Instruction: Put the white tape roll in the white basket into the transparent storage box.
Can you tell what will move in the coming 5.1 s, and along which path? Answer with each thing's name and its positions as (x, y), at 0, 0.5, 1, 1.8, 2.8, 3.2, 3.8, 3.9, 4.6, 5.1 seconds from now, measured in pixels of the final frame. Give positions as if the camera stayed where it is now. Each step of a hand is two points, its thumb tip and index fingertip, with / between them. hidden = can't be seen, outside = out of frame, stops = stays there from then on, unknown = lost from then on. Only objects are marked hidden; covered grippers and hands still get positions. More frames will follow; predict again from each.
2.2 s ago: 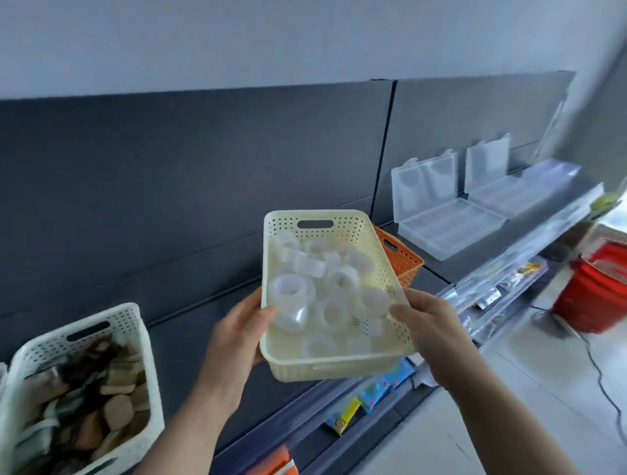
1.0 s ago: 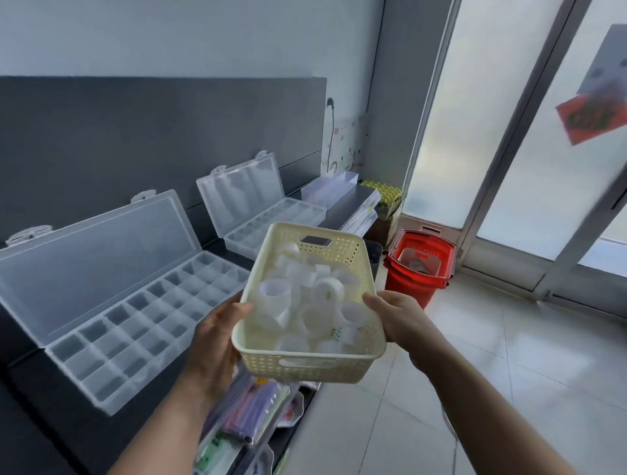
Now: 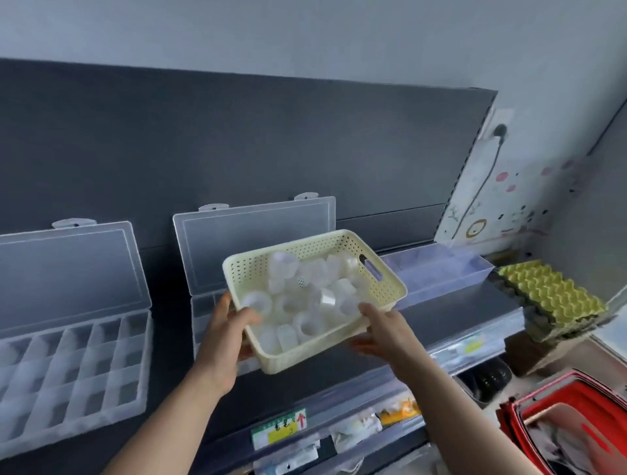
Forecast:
cream perforated basket: (312, 299) (290, 286) stops
white tape roll: hidden hidden hidden hidden (304, 260) (369, 229) (382, 266) (384, 269) (385, 278) (385, 278)
white tape roll: hidden hidden hidden hidden (338, 250) (397, 221) (421, 240) (419, 241) (387, 259) (390, 260)
white tape roll: hidden (268, 254) (268, 254) (241, 256) (288, 269) (355, 235) (364, 256) (365, 259) (373, 280) (370, 268)
white tape roll: hidden hidden hidden (290, 249) (343, 246) (407, 218) (427, 236) (426, 237) (391, 255) (411, 242)
left hand: (259, 319)/(259, 293) (230, 282)/(241, 280) (264, 260)/(251, 240) (253, 241)/(251, 248) (307, 262)/(300, 262) (367, 229)/(365, 230) (381, 265)/(381, 265) (383, 266)/(380, 265) (381, 271)/(371, 269) (373, 255)/(364, 254)
right hand: (359, 308)/(356, 314) (365, 283)/(352, 288) (301, 265)/(304, 247) (271, 253)/(283, 256) (332, 256)/(330, 251) (393, 226)/(397, 227) (415, 244)/(419, 246) (414, 246)/(417, 246) (385, 266)/(383, 262) (397, 230)/(402, 243)

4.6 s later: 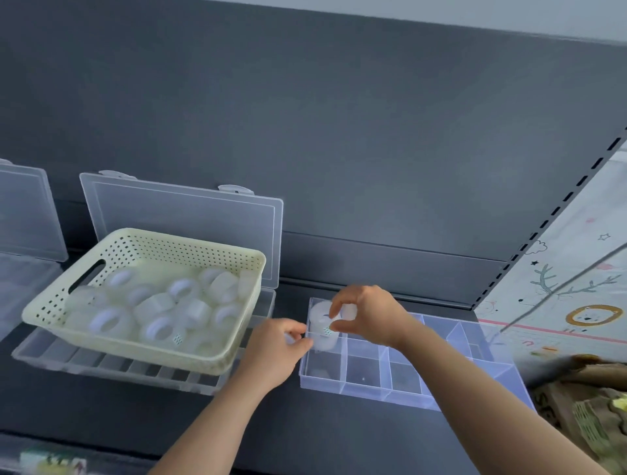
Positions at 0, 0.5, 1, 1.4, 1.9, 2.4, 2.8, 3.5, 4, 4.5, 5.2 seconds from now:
white tape roll: (292, 338) (283, 321) (354, 298) (370, 316) (364, 335) (364, 333) (361, 338) stops
white tape roll: (348, 312) (382, 308) (411, 307) (412, 306) (401, 305) (403, 309) (400, 310) (363, 323) hidden hidden (363, 321)
white tape roll: hidden hidden hidden hidden hidden hidden hidden hidden hidden (188, 295) (245, 268)
white tape roll: hidden hidden hidden hidden hidden hidden hidden hidden hidden (204, 284) (295, 271)
left hand: (311, 332)/(307, 321) (300, 304)/(297, 297) (363, 313)/(366, 274) (375, 334)/(383, 300) (358, 318)/(364, 301) (374, 328)/(368, 316) (360, 307)/(358, 314) (332, 332)/(324, 290) (265, 289)/(269, 255) (184, 292)/(187, 285) (227, 261)/(233, 251)
right hand: (328, 325)/(331, 318) (367, 280)/(368, 302) (416, 301)/(401, 291) (417, 298)/(412, 291) (405, 296)/(406, 292) (409, 300)/(410, 293) (407, 302)/(405, 294) (351, 329)/(359, 309) (317, 284)/(315, 274) (225, 284)/(216, 266) (326, 273)/(323, 269)

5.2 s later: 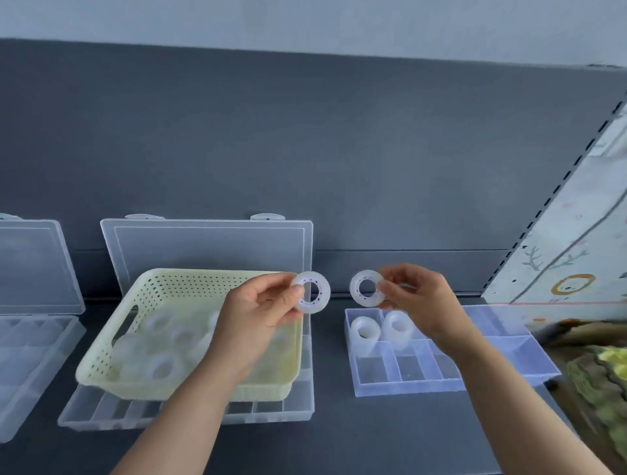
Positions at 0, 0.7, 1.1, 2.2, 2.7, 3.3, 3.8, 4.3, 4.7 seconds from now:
white tape roll: (311, 292) (438, 331) (432, 336) stops
white tape roll: (367, 288) (503, 310) (469, 313) hidden (436, 330) stops
white tape roll: hidden hidden hidden hidden (201, 333) (215, 301) (459, 303) (488, 321) (486, 334)
white tape roll: hidden hidden hidden hidden (254, 310) (267, 294) (498, 300) (546, 307) (496, 315)
left hand: (303, 288)/(300, 277) (445, 315)/(437, 314) (434, 324)/(409, 297) (277, 314)/(265, 289) (206, 328)/(197, 337) (228, 322)/(224, 286) (463, 317)/(456, 286) (496, 333)/(478, 310) (469, 341)/(440, 297)
right hand: (381, 285)/(377, 282) (518, 306)/(510, 304) (482, 305)/(475, 311) (365, 294)/(357, 284) (243, 316)/(237, 299) (260, 299)/(266, 279) (504, 294)/(503, 292) (554, 302)/(556, 308) (499, 316)/(497, 305)

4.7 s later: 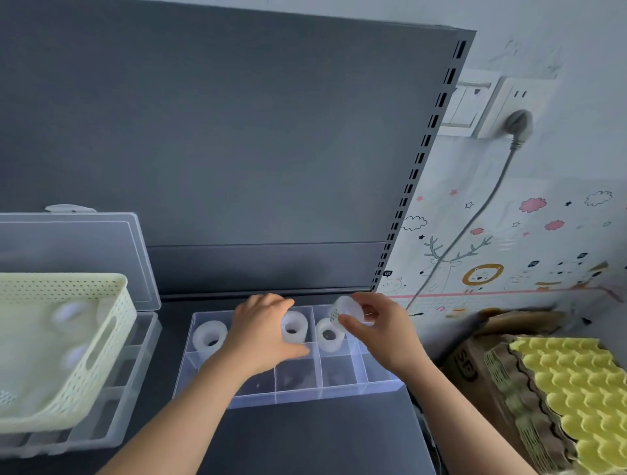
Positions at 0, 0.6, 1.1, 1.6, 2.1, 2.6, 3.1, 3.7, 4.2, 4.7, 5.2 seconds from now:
white tape roll: (347, 313) (332, 333) stops
white tape roll: hidden hidden hidden outside outside (109, 294) (358, 317) (363, 339) hidden hidden hidden
white tape roll: hidden hidden (72, 315) (72, 315) (68, 325) (224, 298) (407, 318) (374, 321) (366, 326) stops
left hand: (312, 344)/(296, 295) (296, 349)/(289, 302) (191, 301)/(195, 279) outside outside (116, 311)/(110, 276) (370, 330)/(361, 298) (337, 344)/(323, 297) (319, 338)/(305, 296) (34, 350)/(35, 317) outside
right hand: (342, 315)/(347, 303) (320, 333)/(329, 312) (236, 314)/(243, 292) (28, 314)/(53, 283) (39, 336)/(72, 309) (207, 306)/(220, 291) (401, 319)/(410, 311) (365, 326)/(378, 305) (344, 324)/(356, 302) (129, 318)/(142, 287) (4, 344)/(22, 323)

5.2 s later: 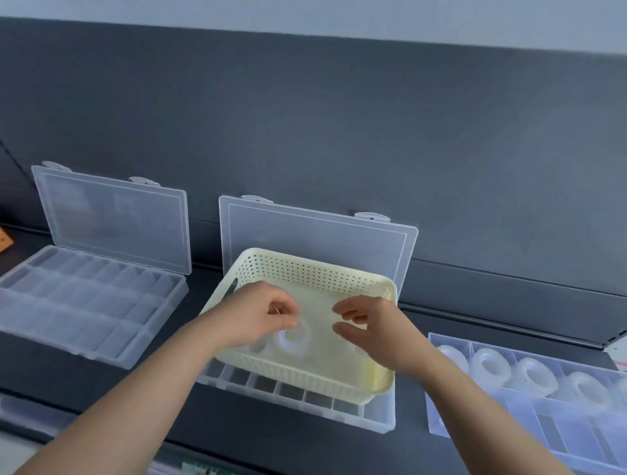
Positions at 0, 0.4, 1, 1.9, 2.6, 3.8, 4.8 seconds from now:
white tape roll: (290, 336) (240, 304) (407, 326) (481, 426) (481, 426) hidden hidden
white tape roll: hidden hidden (438, 353) (497, 395) (454, 407) stops
left hand: (299, 321)/(302, 316) (237, 286)/(250, 279) (387, 312)/(399, 296) (446, 387)/(439, 372) (443, 392)/(448, 374) (313, 303)/(329, 289) (272, 320)/(263, 325)
right hand: (333, 322)/(331, 305) (296, 352)/(293, 344) (447, 338)/(441, 341) (509, 382)/(510, 385) (466, 379)/(458, 368) (394, 317)/(385, 305) (317, 318)/(322, 292)

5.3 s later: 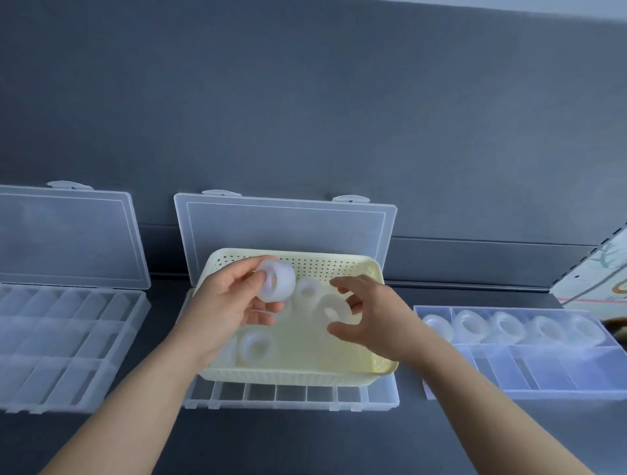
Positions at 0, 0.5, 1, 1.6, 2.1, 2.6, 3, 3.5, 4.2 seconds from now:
white tape roll: (275, 280) (489, 326) (504, 365) (507, 388) (507, 388) hidden hidden hidden hidden
white tape roll: (334, 312) (530, 327) (576, 353) (496, 368) (492, 367) (492, 367) (492, 367) hidden hidden
white tape roll: (283, 304) (283, 304) (283, 304) (283, 304) (283, 304) (283, 304) (266, 299) (334, 276) (550, 368)
white tape roll: (308, 292) (308, 292) (308, 292) (308, 292) (308, 292) (308, 292) (310, 290) (397, 289) (602, 332)
left hand: (263, 273)/(278, 261) (522, 343)/(497, 301) (536, 388)/(492, 347) (496, 396)/(461, 333) (499, 369)/(472, 324) (306, 311)/(290, 274) (277, 309)/(269, 274) (345, 289)/(328, 251) (562, 378)/(541, 355)
right hand: (326, 324)/(328, 278) (538, 336)/(535, 314) (582, 361)/(584, 344) (500, 377)/(497, 357) (501, 359)/(496, 347) (368, 292)/(363, 272) (299, 303)/(317, 284) (392, 299)/(400, 275) (601, 335)/(602, 326)

